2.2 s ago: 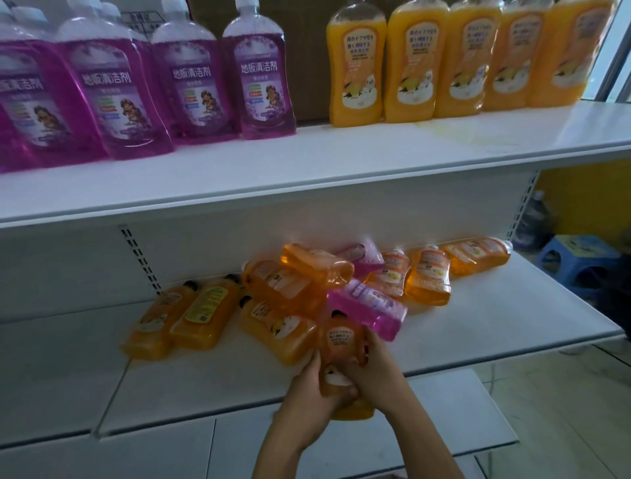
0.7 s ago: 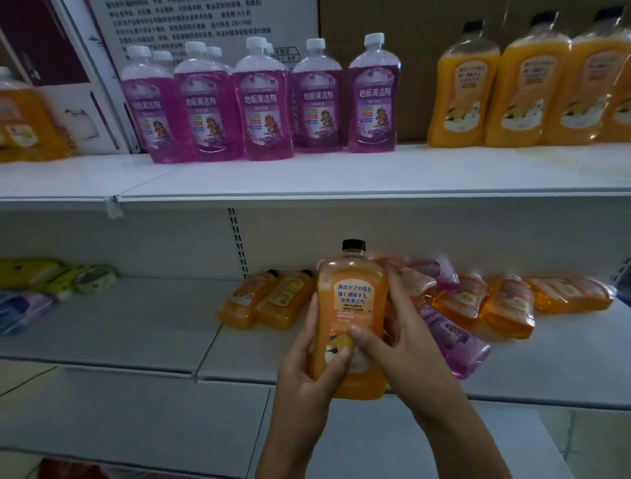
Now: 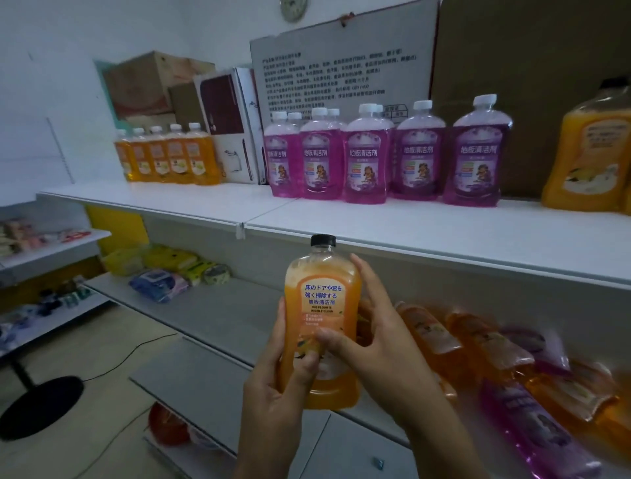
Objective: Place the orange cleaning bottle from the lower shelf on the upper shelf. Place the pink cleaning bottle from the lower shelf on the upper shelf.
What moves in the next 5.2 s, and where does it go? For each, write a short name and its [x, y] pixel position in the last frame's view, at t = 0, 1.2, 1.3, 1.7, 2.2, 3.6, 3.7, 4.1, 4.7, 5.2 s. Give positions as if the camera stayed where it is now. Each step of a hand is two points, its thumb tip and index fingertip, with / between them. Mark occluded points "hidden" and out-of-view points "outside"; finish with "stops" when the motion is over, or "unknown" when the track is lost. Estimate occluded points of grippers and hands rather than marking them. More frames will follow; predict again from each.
orange bottle with black cap: [319, 326] outside outside [619, 155] stops
pink bottle with white cap: [537, 435] [537, 435] [537, 435] [537, 435] [537, 435] [560, 471] [567, 477] [557, 442] [438, 379] [339, 330]
left hand: [314, 354]/[291, 304] outside outside/[593, 196] [628, 234]/[579, 207] [596, 206]/[590, 172] outside/[572, 458] outside/[575, 461] outside/[544, 414] [456, 436]/[408, 351] [343, 383]/[317, 300]
right hand: [314, 333]/[354, 253] outside outside [613, 165]/outside outside [533, 446]/[542, 428] [543, 451]/[562, 434] [554, 432]/[572, 388] [439, 385]/[460, 314] [334, 338]/[363, 261]

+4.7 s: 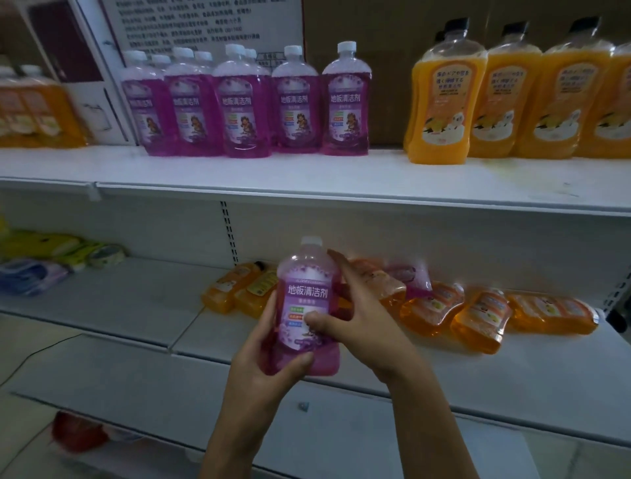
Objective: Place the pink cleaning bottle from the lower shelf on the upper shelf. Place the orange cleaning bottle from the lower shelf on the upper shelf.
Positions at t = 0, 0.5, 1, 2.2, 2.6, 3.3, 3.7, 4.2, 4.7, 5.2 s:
pink bottle with white cap: [307, 311] [200, 279] [168, 162] [287, 109] stops
orange bottle with white cap: [482, 319] [482, 319] [482, 319] [482, 319] [482, 319] [482, 319] [480, 318] [485, 339] [479, 366] [427, 334]
left hand: [317, 354]/[281, 292] [206, 329]/[179, 254] [155, 226]/[138, 130] [246, 168]/[230, 188] [223, 217]/[243, 183] [438, 355]/[436, 321] [481, 333]/[475, 306] [482, 373]/[460, 329] [496, 380]/[482, 350] [438, 361]/[411, 307]
right hand: [305, 315]/[326, 252] [197, 288]/[223, 208] [159, 186]/[209, 81] [282, 130]/[314, 57] [269, 187]/[289, 145] [461, 334]/[467, 322] [472, 293]/[501, 294] [472, 314]/[497, 306] [475, 350]/[495, 334] [429, 319]/[454, 291]

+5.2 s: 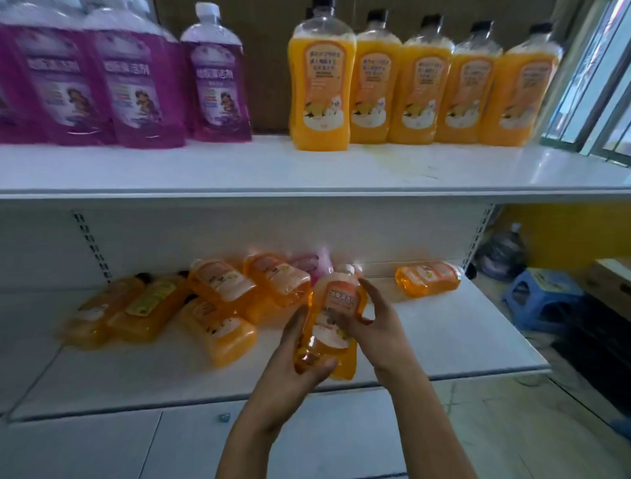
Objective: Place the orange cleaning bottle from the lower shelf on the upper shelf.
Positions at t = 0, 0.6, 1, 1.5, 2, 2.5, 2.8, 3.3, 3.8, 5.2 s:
orange bottle with white cap: [331, 324] [16, 360] outside outside hidden outside outside outside outside hidden
left hand: [342, 352]/[313, 301] [45, 412]/[0, 344] outside outside unknown
right hand: [331, 309]/[352, 276] [10, 365]/[48, 270] outside outside unknown

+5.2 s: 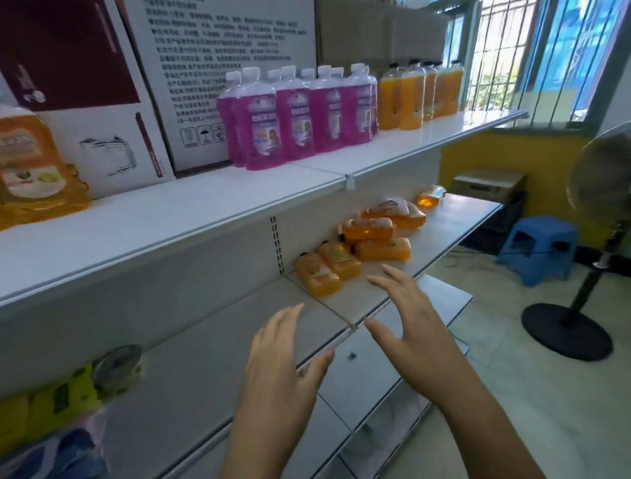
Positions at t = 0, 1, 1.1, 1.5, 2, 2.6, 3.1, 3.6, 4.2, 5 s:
orange bottle with white cap: [430, 198] [430, 198] [430, 198] [430, 198] [437, 194] [437, 204] [453, 210] [481, 186] [455, 210] [409, 286]
left hand: [330, 341]/[301, 289] [449, 202]/[438, 185] [457, 203]/[444, 189] [458, 202]/[445, 192] [448, 196]/[427, 183] [454, 205]/[433, 193] [474, 213]/[449, 203] [492, 185]/[475, 177] [462, 220]/[443, 210] [427, 303]/[397, 299]
right hand: [362, 317]/[361, 275] [457, 211]/[461, 192] [463, 213]/[467, 196] [469, 203]/[469, 194] [461, 194]/[460, 190] [445, 183]/[436, 190] [458, 198]/[459, 192] [484, 178]/[485, 167] [461, 204]/[459, 177] [424, 286]/[395, 234]

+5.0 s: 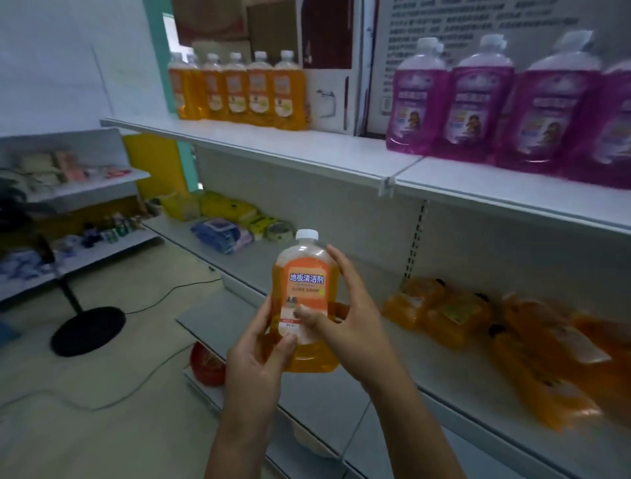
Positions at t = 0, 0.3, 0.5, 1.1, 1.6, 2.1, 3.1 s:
orange bottle with white cap: [305, 304] [232, 239] [200, 200] [164, 104] [167, 85] [193, 88] [142, 77]
left hand: [296, 333]/[281, 293] [229, 261]/[211, 231] [195, 220]/[175, 194] [158, 127]/[149, 104] [173, 108]/[172, 78] [192, 116]/[191, 132] [165, 139]/[172, 132]
right hand: [296, 310]/[328, 247] [226, 242]/[250, 189] [194, 210]/[213, 154] [157, 121]/[174, 66] [172, 100]/[180, 51] [203, 102]/[206, 59] [166, 143]/[178, 118]

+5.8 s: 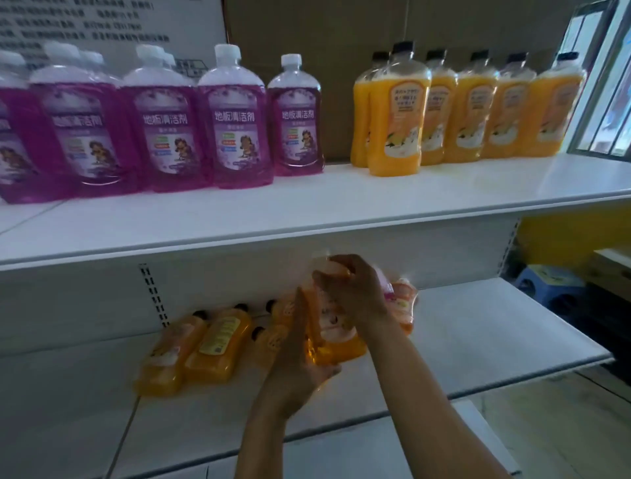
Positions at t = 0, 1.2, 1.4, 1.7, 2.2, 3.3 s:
orange bottle with white cap: [332, 314] [291, 414] [202, 442] outside outside outside
left hand: [346, 365]/[310, 294] [309, 473]/[248, 398] outside/[156, 429] outside unknown
right hand: [313, 274]/[327, 260] [280, 404]/[298, 324] [196, 422]/[214, 339] outside outside outside

